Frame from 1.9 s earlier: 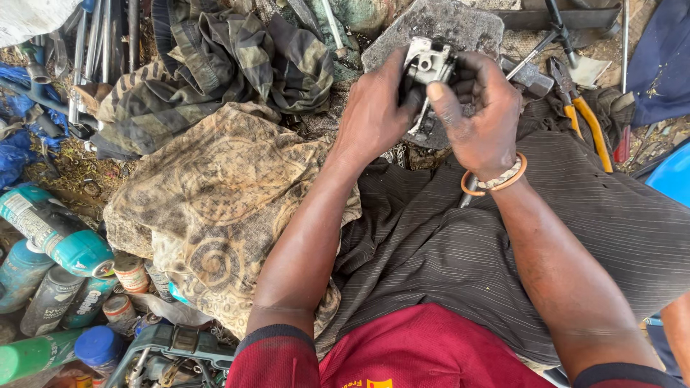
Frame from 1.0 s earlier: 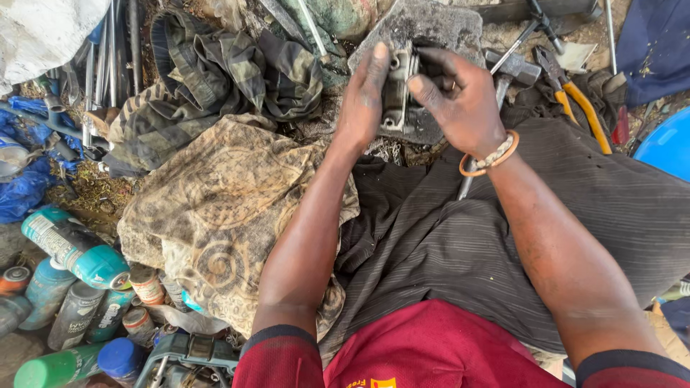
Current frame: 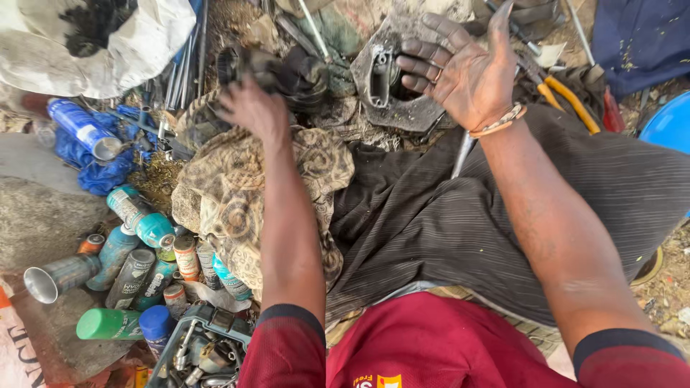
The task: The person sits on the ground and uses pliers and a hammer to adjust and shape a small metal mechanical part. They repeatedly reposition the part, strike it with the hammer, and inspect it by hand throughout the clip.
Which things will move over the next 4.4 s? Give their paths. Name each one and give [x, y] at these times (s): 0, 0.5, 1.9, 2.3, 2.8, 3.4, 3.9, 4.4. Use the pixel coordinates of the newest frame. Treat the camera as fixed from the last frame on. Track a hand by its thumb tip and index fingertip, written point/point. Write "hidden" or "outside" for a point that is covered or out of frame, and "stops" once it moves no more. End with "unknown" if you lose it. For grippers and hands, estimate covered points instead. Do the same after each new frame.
camouflage rag: [259, 88] [380, 96] [338, 97] [210, 110] [224, 123] [210, 107] [205, 113] [205, 113]
left hand: [261, 89]/[241, 63] [425, 108]/[373, 75] [311, 76]/[275, 55] [278, 135]/[281, 132] [305, 129]/[299, 130] [301, 113]/[299, 112] [315, 102]/[305, 105] unknown
right hand: [513, 11]/[428, 18] [411, 68]/[374, 52] [476, 113]/[434, 108] [617, 25]/[559, 68] [685, 32]/[608, 69] [637, 39]/[564, 65] [589, 40]/[528, 58] [554, 32]/[493, 52]

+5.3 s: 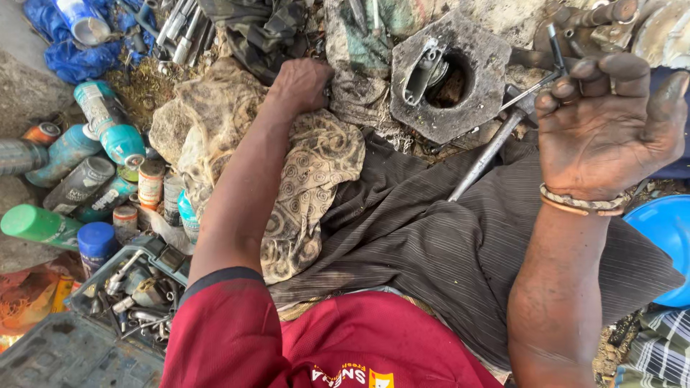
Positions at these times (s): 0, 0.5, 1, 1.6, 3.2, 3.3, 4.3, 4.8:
camouflage rag: [259, 32] [271, 16] [264, 3] [561, 12] [532, 107] [522, 115] [459, 68] [194, 86]
left hand: [315, 93]/[316, 85] [304, 42]/outside outside [604, 17]/outside [625, 65]/[610, 76] [593, 126]/[603, 96] [517, 101]/[515, 53] [241, 170]/[241, 140]
right hand: outside/[613, 80] [680, 87]/[600, 67] [644, 105]/[600, 69] [615, 102]/[545, 61] [606, 172]/[569, 130] [629, 171]/[581, 125] [621, 178]/[547, 167] outside/[664, 250]

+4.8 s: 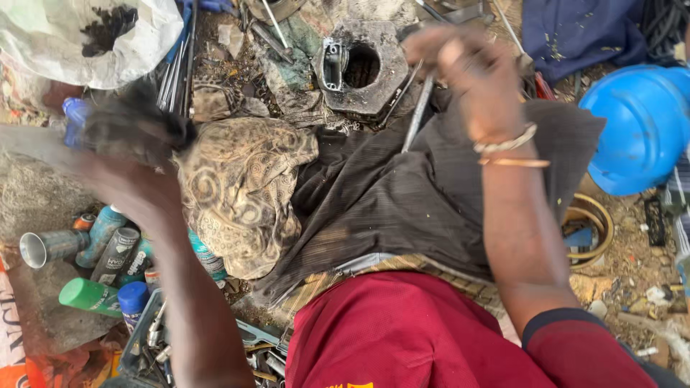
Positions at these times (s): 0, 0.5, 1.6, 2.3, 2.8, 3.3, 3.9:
small metal mechanical part: [333, 65] [333, 65] [333, 65] [328, 43] [325, 33] [328, 32] [321, 33]
left hand: [149, 142]/[131, 112] [350, 228]/[339, 205] [340, 103]/[341, 98] [321, 60]/[310, 24] [317, 38]/[316, 10] [314, 27]/[316, 10] [336, 39]/[309, 6]

